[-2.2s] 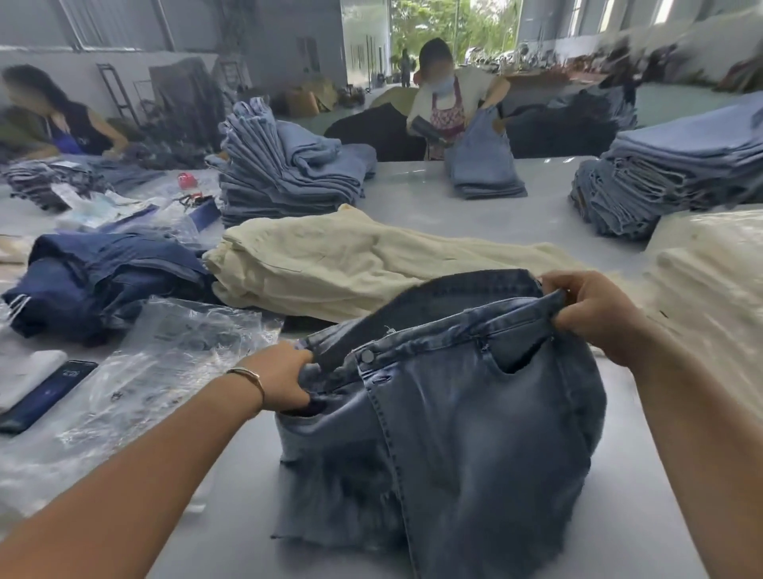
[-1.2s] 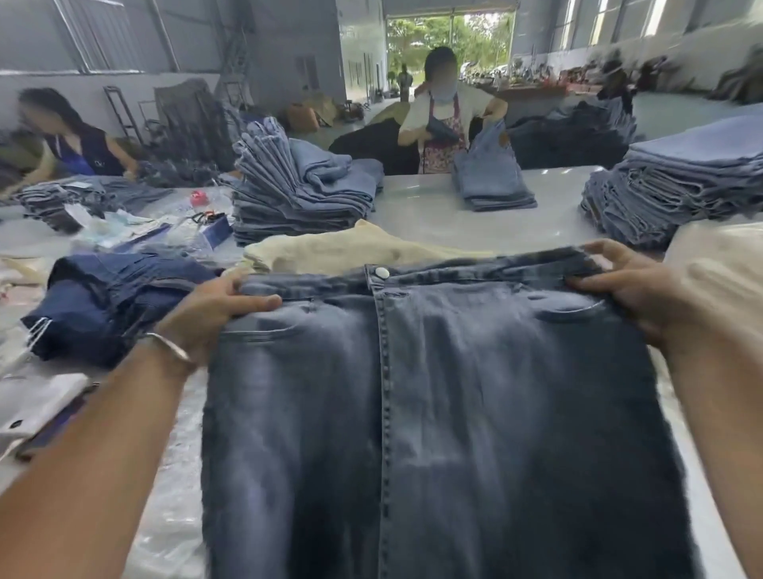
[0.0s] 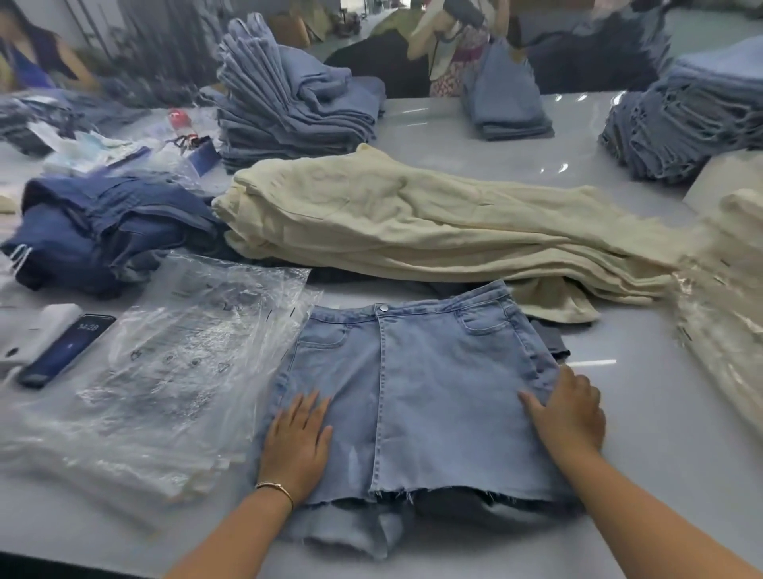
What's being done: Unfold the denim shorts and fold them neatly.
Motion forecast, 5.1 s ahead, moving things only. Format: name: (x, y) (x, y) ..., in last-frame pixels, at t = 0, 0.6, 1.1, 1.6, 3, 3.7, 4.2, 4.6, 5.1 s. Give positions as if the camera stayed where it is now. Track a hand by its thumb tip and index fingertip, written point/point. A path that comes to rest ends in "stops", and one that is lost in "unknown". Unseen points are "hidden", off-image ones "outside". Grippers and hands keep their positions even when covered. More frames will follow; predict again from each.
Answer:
light blue denim shorts: (417, 412) (429, 406) (352, 423) (346, 416) (357, 421) (348, 413) (372, 286) (367, 363) (366, 376)
left hand: (329, 424)/(326, 394) (419, 455)/(428, 434) (255, 377)/(299, 399) (286, 468)/(278, 431) (298, 395)/(307, 370) (282, 388)/(271, 384) (317, 245)/(324, 237) (316, 380)/(329, 355) (319, 363)/(326, 357)
right hand: (525, 395)/(563, 378) (531, 344)/(517, 338) (314, 344)/(317, 346) (369, 501)/(368, 494) (400, 440)/(403, 425) (392, 404)/(392, 401) (438, 287)/(430, 258) (409, 388)/(401, 353) (412, 366)/(406, 357)

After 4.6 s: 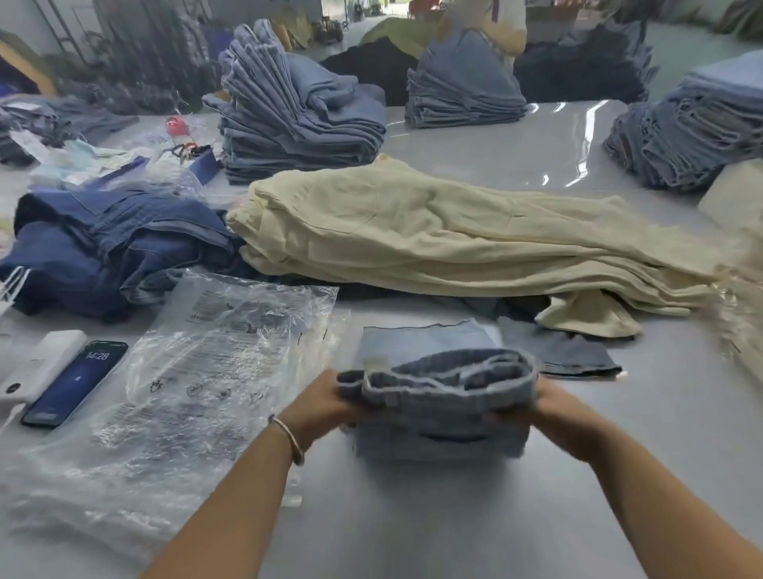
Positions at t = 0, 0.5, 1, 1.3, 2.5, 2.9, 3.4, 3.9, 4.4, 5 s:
light blue denim shorts: (439, 396) (433, 408) (422, 395) (422, 397) (549, 435) (545, 437) (599, 450) (606, 457) (671, 461) (558, 478)
clear plastic bag: (191, 400) (191, 400) (191, 400) (191, 400) (238, 382) (237, 389) (354, 384) (368, 388) (366, 394) (344, 407)
left hand: (386, 417)/(397, 389) (382, 396)/(383, 388) (407, 412)/(403, 378) (295, 415)/(276, 408) (334, 397)/(305, 413) (276, 416)/(277, 439) (463, 412)/(456, 389) (457, 462)/(452, 467) (443, 463)/(435, 457) (407, 451)/(423, 457)
right hand: (490, 424)/(470, 382) (485, 397)/(471, 385) (419, 413)/(426, 368) (427, 408)/(429, 371) (589, 454)/(597, 436) (588, 451)/(598, 434) (648, 468)/(668, 445) (671, 445)/(649, 432) (733, 463)/(713, 433) (622, 475)/(573, 448)

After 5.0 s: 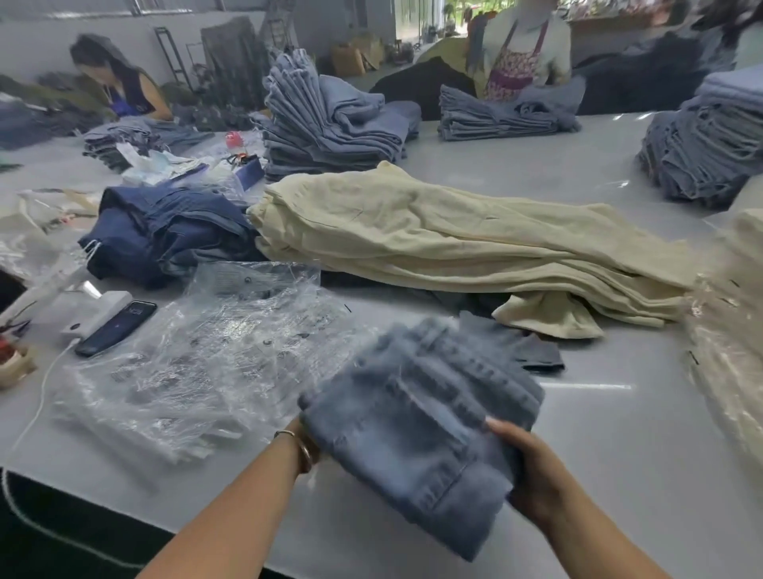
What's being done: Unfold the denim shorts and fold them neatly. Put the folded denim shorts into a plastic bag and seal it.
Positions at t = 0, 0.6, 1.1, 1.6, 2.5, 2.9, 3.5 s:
light blue denim shorts: (427, 430) (473, 456) (447, 427) (403, 476) (427, 454) (440, 431) (459, 395)
clear plastic bag: (292, 364) (306, 370) (310, 363) (281, 377) (356, 347) (373, 357) (427, 358)
left hand: (330, 404)/(342, 410) (352, 386)/(350, 396) (331, 374)/(342, 381) (341, 394)/(347, 388) (383, 371)/(382, 378) (431, 367)/(431, 371) (412, 406)/(428, 370)
right hand: (476, 432)/(453, 411) (532, 478)/(527, 458) (488, 460)/(480, 429) (434, 520)/(443, 449) (453, 469)/(459, 455) unknown

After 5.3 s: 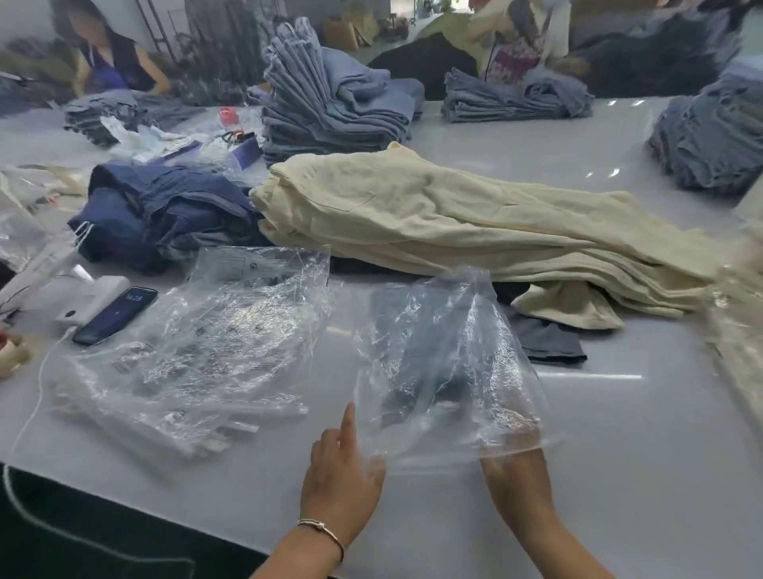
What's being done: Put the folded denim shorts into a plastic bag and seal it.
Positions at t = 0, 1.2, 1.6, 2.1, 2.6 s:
light blue denim shorts: (432, 349) (409, 356) (409, 356) (409, 356) (461, 386)
clear plastic bag: (444, 370) (432, 385) (414, 392) (420, 387) (456, 394)
left hand: (384, 452)/(347, 394) (350, 484)/(344, 488) (296, 475)/(287, 478) (360, 372)/(341, 390) (424, 409)/(424, 394)
right hand: (477, 442)/(499, 394) (367, 487)/(366, 497) (544, 504)/(540, 511) (493, 352)/(537, 366) (513, 423)/(517, 395)

